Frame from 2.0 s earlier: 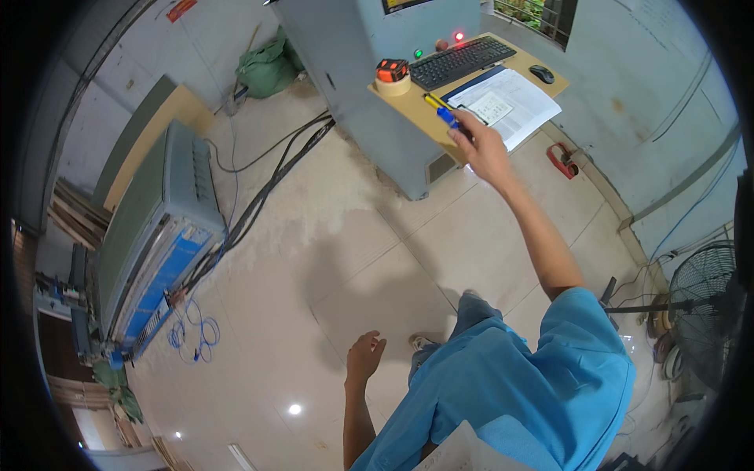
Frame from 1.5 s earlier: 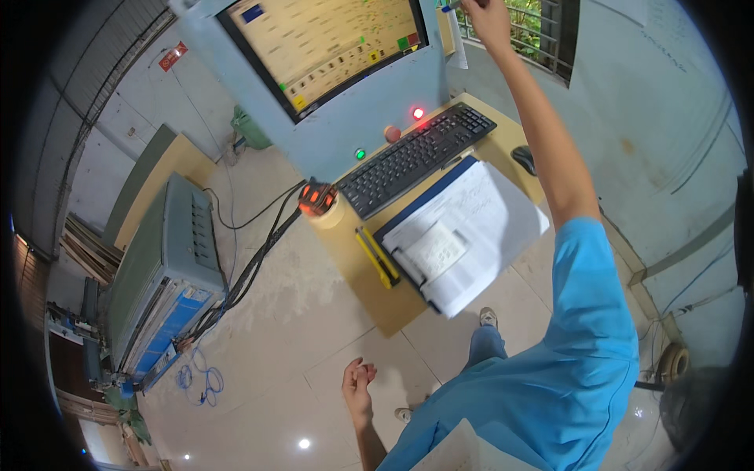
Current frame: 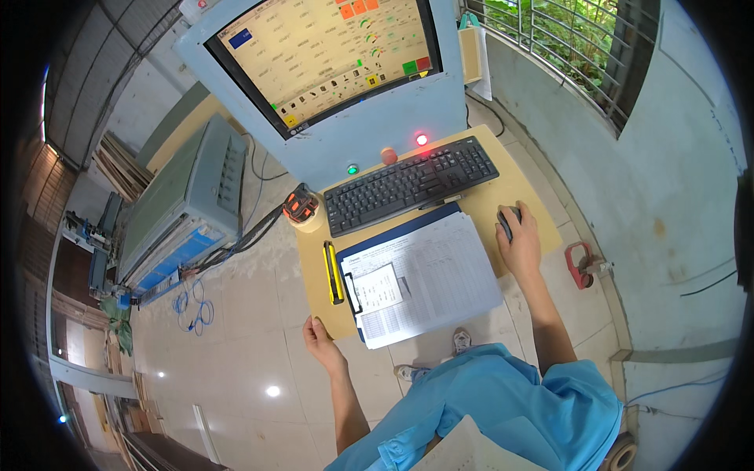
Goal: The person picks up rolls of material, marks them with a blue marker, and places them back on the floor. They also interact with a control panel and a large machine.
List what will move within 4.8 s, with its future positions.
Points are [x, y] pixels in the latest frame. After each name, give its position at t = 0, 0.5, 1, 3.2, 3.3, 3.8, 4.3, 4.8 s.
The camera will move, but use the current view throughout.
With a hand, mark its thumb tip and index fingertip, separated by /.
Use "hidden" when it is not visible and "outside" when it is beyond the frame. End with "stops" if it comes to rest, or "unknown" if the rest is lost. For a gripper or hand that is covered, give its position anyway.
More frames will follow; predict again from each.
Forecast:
left hand: [313, 321]/[316, 315] [315, 321]/[319, 315] [320, 321]/[322, 315] [86, 381]/[80, 377] [106, 363]/[104, 362] [177, 343]/[180, 344] [181, 332]/[182, 332] [183, 331]/[185, 332]
right hand: [501, 228]/[505, 208] [503, 230]/[503, 210] [506, 229]/[508, 209] [145, 300]/[148, 300] [183, 316]/[187, 315] [189, 313]/[192, 310] [199, 326]/[200, 320] [192, 322]/[197, 319]

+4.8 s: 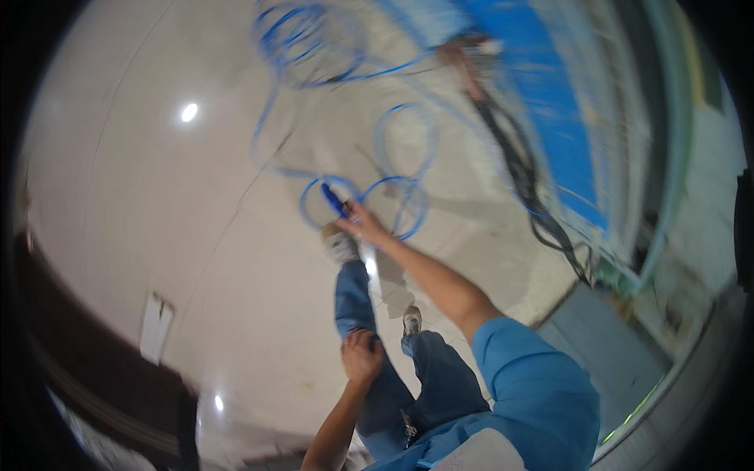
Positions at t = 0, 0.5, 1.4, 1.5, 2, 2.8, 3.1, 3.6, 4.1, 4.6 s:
blue air blow gun with hose: [333, 200] [649, 296] [678, 131] [678, 128] [685, 158] [689, 136] [684, 60] hidden hidden hidden
left hand: [377, 342]/[372, 334] [399, 328]/[388, 320] [531, 233]/[515, 224] [532, 217]/[517, 208] unknown
right hand: [339, 225]/[345, 206] [629, 291]/[625, 281] [659, 137]/[654, 137] [660, 132]/[656, 130] [670, 151]/[670, 143] [677, 137]/[677, 132] [675, 64]/[670, 58] [666, 24]/[661, 34] unknown

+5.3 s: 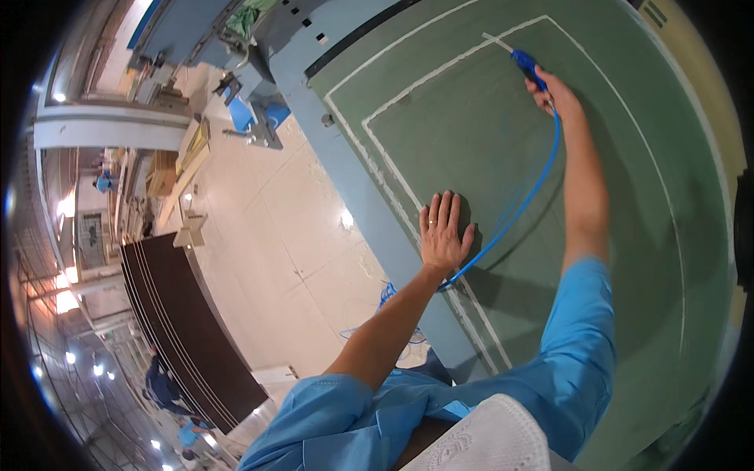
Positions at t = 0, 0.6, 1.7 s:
blue air blow gun with hose: [527, 66] [666, 291] [550, 436]
left hand: [470, 227]/[454, 196] [464, 220]/[449, 191] [471, 222]/[470, 192]
right hand: [537, 66]/[533, 80] [662, 296]/[653, 293] [553, 447]/[554, 444]

